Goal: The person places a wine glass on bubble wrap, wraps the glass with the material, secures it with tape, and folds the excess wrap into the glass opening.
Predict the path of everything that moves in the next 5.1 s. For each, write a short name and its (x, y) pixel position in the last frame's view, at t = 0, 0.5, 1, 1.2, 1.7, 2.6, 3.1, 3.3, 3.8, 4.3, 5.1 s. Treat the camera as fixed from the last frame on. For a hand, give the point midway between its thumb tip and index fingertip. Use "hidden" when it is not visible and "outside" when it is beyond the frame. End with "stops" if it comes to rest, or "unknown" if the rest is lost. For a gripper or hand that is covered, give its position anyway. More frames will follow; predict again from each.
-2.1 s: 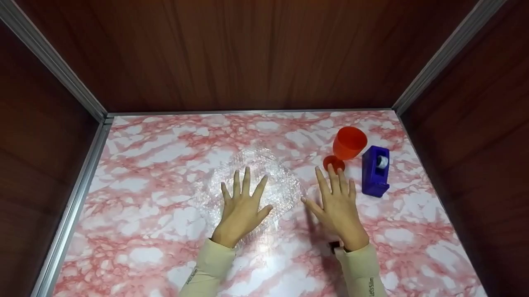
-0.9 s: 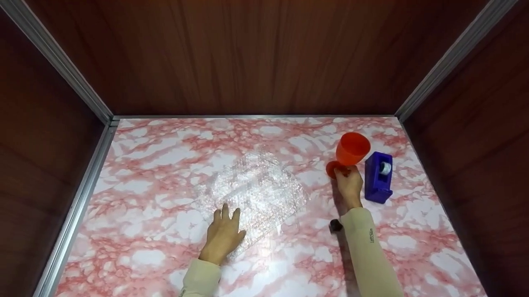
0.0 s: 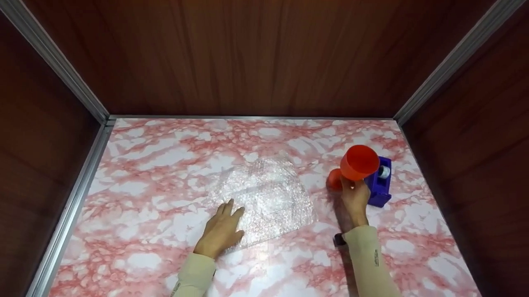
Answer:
orange plastic wine glass: (355, 167) (355, 179) (345, 189) (343, 184) (304, 178) (251, 192) (251, 194) (251, 194) (252, 193) stops
clear bubble wrap sheet: (263, 203) (271, 203) (281, 206) (281, 206) stops
left hand: (248, 217) (256, 213) (268, 216) (268, 218) (262, 218) (241, 219) (240, 205) (244, 193) (249, 182) (256, 187) (257, 186)
right hand: (346, 172) (349, 186) (343, 196) (337, 195) (302, 199) (255, 211) (252, 213) (252, 213) (253, 213) (258, 205) (267, 190)

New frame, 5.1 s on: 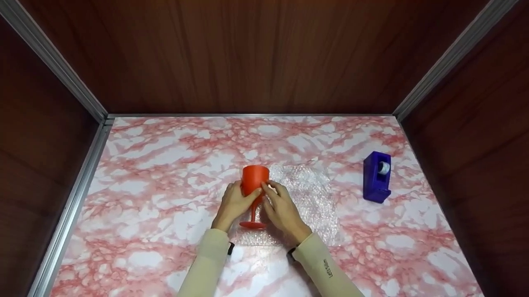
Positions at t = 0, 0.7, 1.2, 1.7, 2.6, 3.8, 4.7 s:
orange plastic wine glass: (255, 191) (259, 191) (263, 191) (266, 191) (270, 191) (274, 191) (276, 191)
left hand: (257, 183) (257, 180) (254, 182) (258, 182) (263, 179) (271, 179) (276, 178)
right hand: (267, 187) (272, 188) (279, 189) (280, 187) (286, 187) stops

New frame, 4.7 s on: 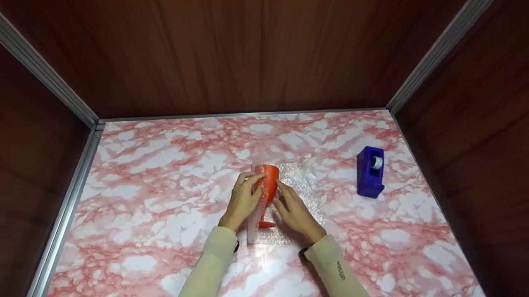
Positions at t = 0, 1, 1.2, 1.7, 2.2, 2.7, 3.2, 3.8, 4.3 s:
clear bubble wrap sheet: (283, 201) (281, 201) (279, 202) (276, 201) (274, 201) (274, 200) (273, 200) stops

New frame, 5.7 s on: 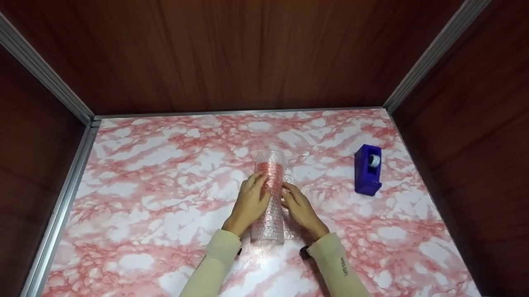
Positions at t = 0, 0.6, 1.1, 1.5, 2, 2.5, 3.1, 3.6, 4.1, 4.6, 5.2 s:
orange plastic wine glass: (269, 188) (272, 189) (275, 189) (277, 190) (279, 190) (280, 190) (279, 191) (277, 192) (276, 195) stops
left hand: (273, 179) (279, 183) (284, 183) (287, 184) (293, 185) (295, 185) (291, 185) (284, 184) (278, 183) (274, 186) (272, 188)
right hand: (285, 182) (288, 181) (292, 181) (296, 181) (298, 183) (297, 183) (301, 179) (302, 178) (297, 178) (292, 179) (285, 183)

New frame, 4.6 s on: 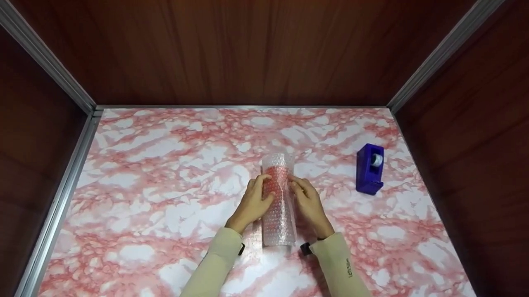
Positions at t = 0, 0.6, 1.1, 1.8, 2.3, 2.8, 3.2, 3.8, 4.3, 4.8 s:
left hand: (277, 182) (274, 184) (279, 176) (286, 174) stops
right hand: (294, 176) (287, 179) (286, 180) (286, 181) (322, 173) (383, 166) (383, 175) (386, 174) (385, 179) (384, 182)

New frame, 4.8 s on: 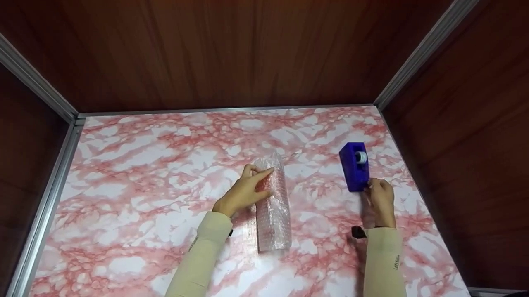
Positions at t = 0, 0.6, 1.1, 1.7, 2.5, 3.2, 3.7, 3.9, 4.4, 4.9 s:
piece of clear tape: (368, 180) (368, 182) (368, 184) (367, 186) (366, 184) (360, 190) (327, 182) (312, 177) (282, 171) (274, 174)
right hand: (374, 180) (376, 183) (376, 185) (372, 186) (368, 185) (360, 190) (329, 183) (315, 179) (287, 178) (278, 179)

